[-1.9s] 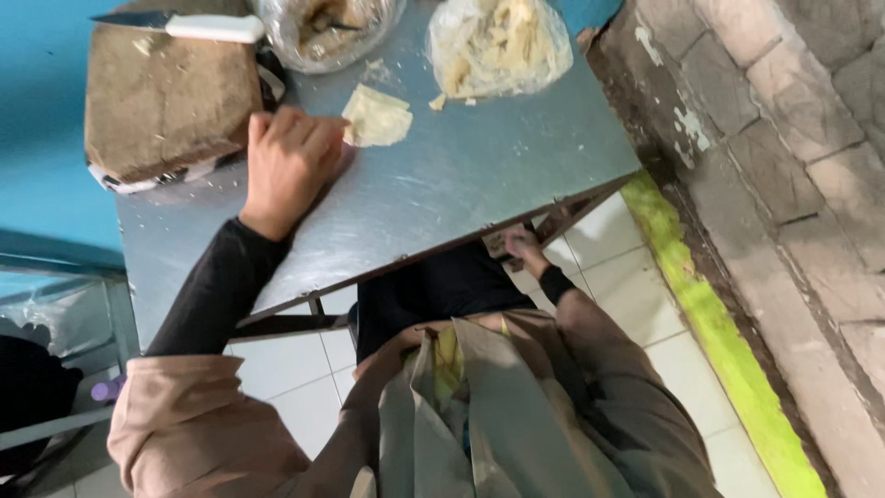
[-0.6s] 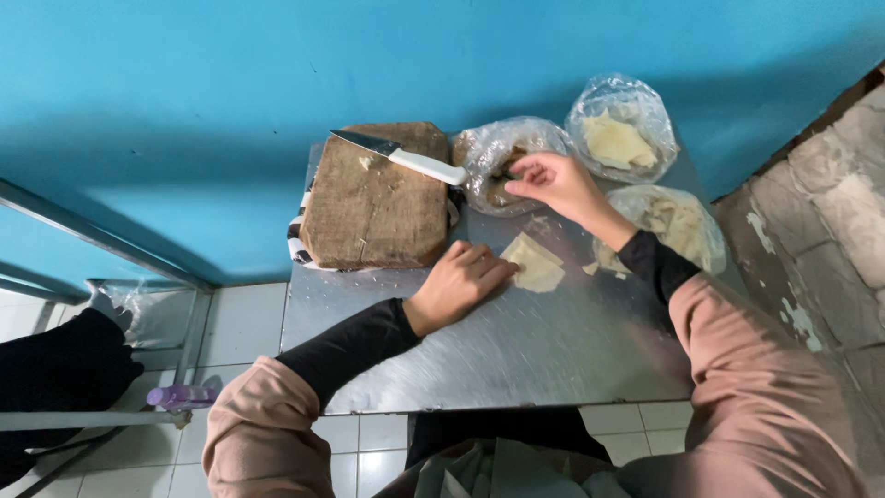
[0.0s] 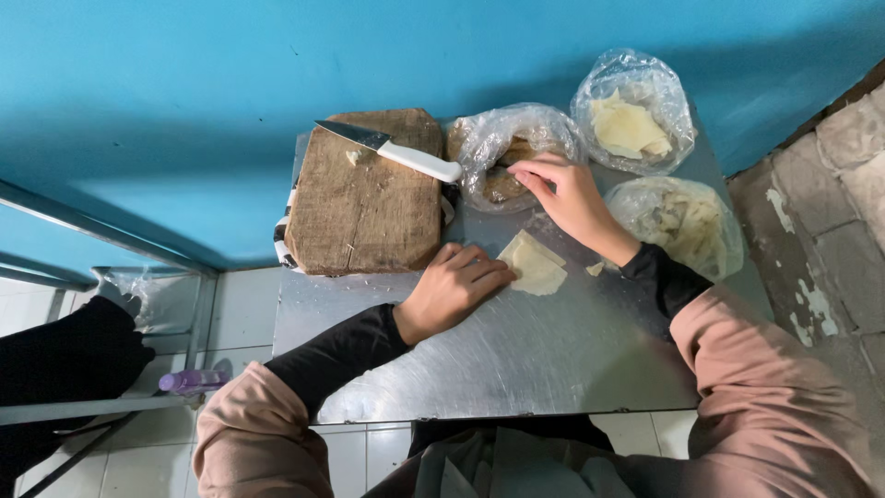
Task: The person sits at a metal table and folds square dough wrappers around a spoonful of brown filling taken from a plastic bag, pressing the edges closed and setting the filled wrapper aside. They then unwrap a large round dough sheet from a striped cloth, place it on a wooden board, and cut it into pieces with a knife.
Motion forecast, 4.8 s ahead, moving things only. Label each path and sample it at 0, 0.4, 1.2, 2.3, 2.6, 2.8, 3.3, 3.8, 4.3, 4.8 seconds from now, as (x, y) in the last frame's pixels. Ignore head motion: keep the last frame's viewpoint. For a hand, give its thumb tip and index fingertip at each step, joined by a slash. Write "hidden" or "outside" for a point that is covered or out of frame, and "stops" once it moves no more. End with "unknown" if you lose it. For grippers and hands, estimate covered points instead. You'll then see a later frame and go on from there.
small black spoon: (503, 166) (509, 169) (511, 167) (562, 240) (551, 255) (547, 259) (556, 262) (554, 244) (517, 167) (522, 165)
left hand: (493, 289)/(512, 272) (492, 289)/(509, 272) (498, 287)/(508, 272) (508, 275)/(502, 265) (509, 269)/(501, 261) (508, 267)/(500, 260) (507, 265)/(500, 257) (508, 270)/(500, 259) (505, 277)/(504, 267) (506, 278)/(503, 267)
right hand: (520, 176)/(514, 169) (528, 174)/(520, 163) (537, 171)/(524, 157) (604, 237)/(593, 228) (600, 259)/(586, 244) (595, 275)/(581, 259) (615, 290)/(593, 268) (605, 263)/(588, 243) (533, 173)/(528, 161) (551, 163)/(542, 158)

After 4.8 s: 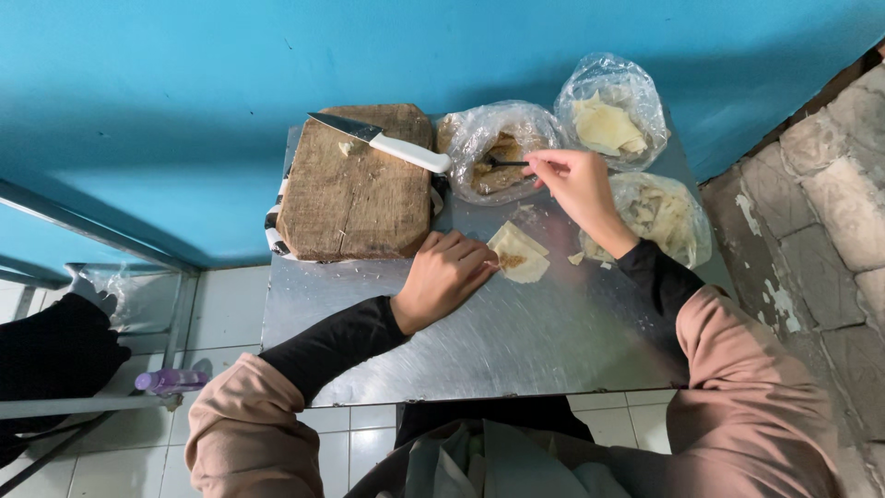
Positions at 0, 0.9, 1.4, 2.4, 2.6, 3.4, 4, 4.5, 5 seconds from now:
small black spoon: (509, 163) (537, 247) (532, 254) (510, 172) stops
left hand: (492, 270)/(490, 260) (492, 261)/(483, 255) (494, 263)/(487, 255) (502, 277)/(501, 265) (500, 284)/(502, 270) (498, 297)/(503, 278) stops
right hand: (536, 162)/(527, 158) (586, 257)/(569, 240) (586, 267)/(566, 250) (555, 273)/(551, 257) (552, 272)/(549, 258) (529, 292)/(520, 268) (538, 293)/(521, 278) (542, 294)/(525, 277) (545, 292)/(517, 273)

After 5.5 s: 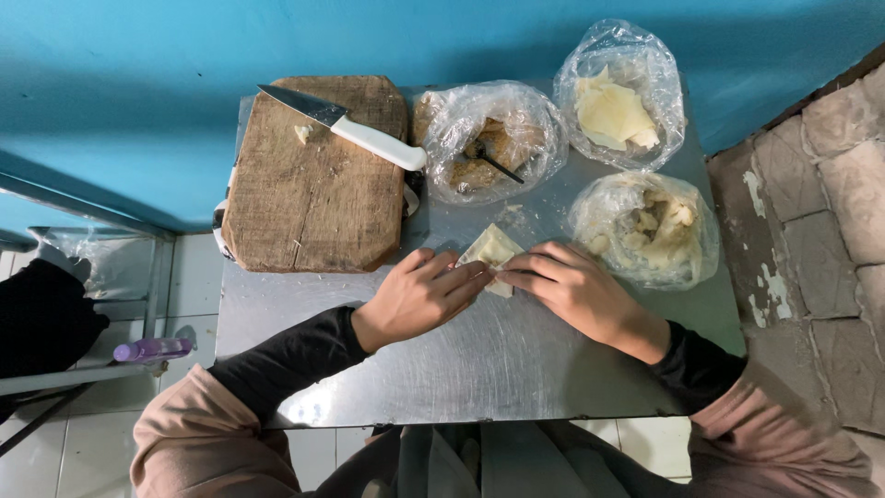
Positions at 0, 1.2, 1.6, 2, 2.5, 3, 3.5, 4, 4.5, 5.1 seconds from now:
square dough wrapper: (492, 257) (496, 245) (496, 246) (493, 245) (495, 244) (494, 246) (496, 243) (496, 241) (493, 239) (492, 232)
left hand: (470, 296)/(489, 272) (487, 271)/(483, 263) (484, 282)/(482, 263) (484, 273)/(481, 260) (484, 262)/(476, 254) (482, 273)/(476, 258) (483, 255)/(476, 249) (485, 252)/(465, 253) (483, 255)/(466, 251) (481, 253)/(479, 231)
right hand: (529, 293)/(501, 272) (521, 271)/(513, 262) (512, 281)/(511, 264) (511, 263)/(508, 254) (512, 259)/(509, 249) (520, 268)/(513, 254) (511, 250)/(515, 240) (514, 243)/(517, 240) (506, 256)/(501, 244) (497, 244)/(498, 232)

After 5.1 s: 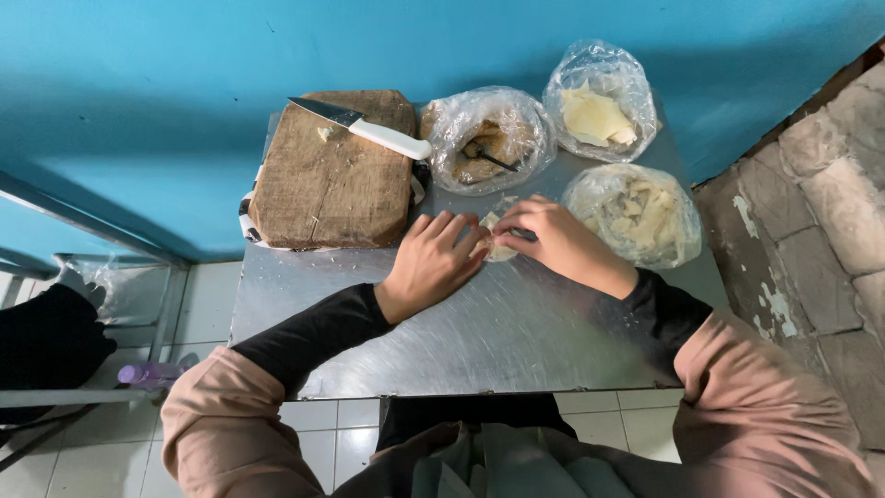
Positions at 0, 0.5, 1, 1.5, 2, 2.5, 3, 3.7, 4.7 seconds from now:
square dough wrapper: (492, 232) (499, 227) (495, 228) (491, 230) (492, 227) (490, 224) (490, 224) (490, 220) (489, 212)
left hand: (482, 252)/(481, 230) (493, 240)/(486, 229) (490, 242)/(482, 230) (487, 244)/(481, 230) (486, 240)/(480, 228) (480, 237)/(479, 222) (471, 235)/(478, 218) (469, 238)/(479, 209) (476, 238)/(476, 228)
right hand: (497, 243)/(499, 233) (504, 236)/(506, 227) (503, 234)/(502, 222) (500, 242)/(502, 230) (501, 235)/(503, 217) (508, 233)/(498, 222) (513, 230)/(500, 220) (509, 228)/(501, 216) (508, 223)/(500, 208)

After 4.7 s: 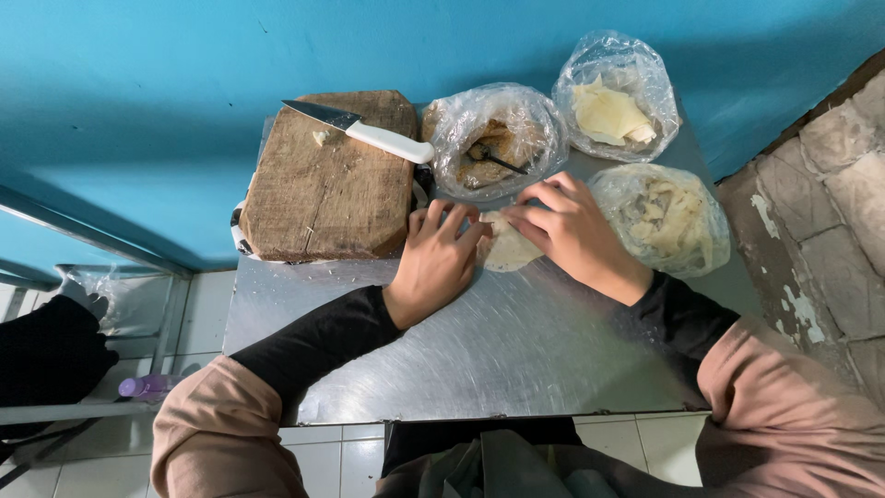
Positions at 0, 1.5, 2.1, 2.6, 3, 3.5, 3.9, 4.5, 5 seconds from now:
small black spoon: (501, 162) (501, 162) (501, 162) (501, 162) (501, 162) (501, 162) (500, 152) (474, 164) (496, 158)
square dough wrapper: (495, 217) (615, 434) (567, 382) hidden hidden hidden hidden hidden hidden
left hand: (482, 244)/(482, 234) (433, 214)/(449, 189) (427, 207)/(440, 181) (429, 212)/(443, 185) (460, 228)/(472, 204) (479, 269)/(474, 244) (469, 265)/(474, 249) (472, 270)/(490, 251) (479, 266)/(482, 252)
right hand: (516, 228)/(507, 212) (639, 444)/(626, 425) (561, 348)/(551, 348) (564, 363)/(558, 350) (600, 471)/(599, 469) (553, 205)/(555, 161) (507, 165)/(506, 152) (489, 184)/(482, 170) (516, 161)/(509, 152)

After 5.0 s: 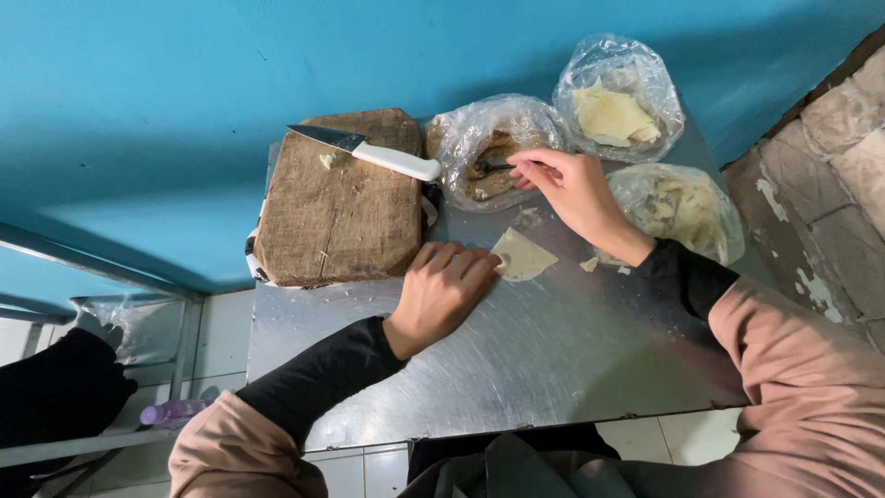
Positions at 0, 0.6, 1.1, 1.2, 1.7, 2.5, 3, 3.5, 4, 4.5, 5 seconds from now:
small black spoon: (501, 167) (516, 158) (521, 156) (526, 154) (527, 166) (534, 250) (540, 246) (519, 161) (526, 159) (520, 165) (513, 170)
right hand: (520, 168)/(512, 160) (539, 166)/(531, 150) (547, 167)/(537, 147) (550, 164)/(538, 147) (559, 172)/(544, 157) (584, 261)/(561, 247) (579, 252)/(565, 235) (565, 180)/(536, 155) (561, 157)/(547, 150) (553, 167)/(539, 153) (547, 171)/(536, 159)

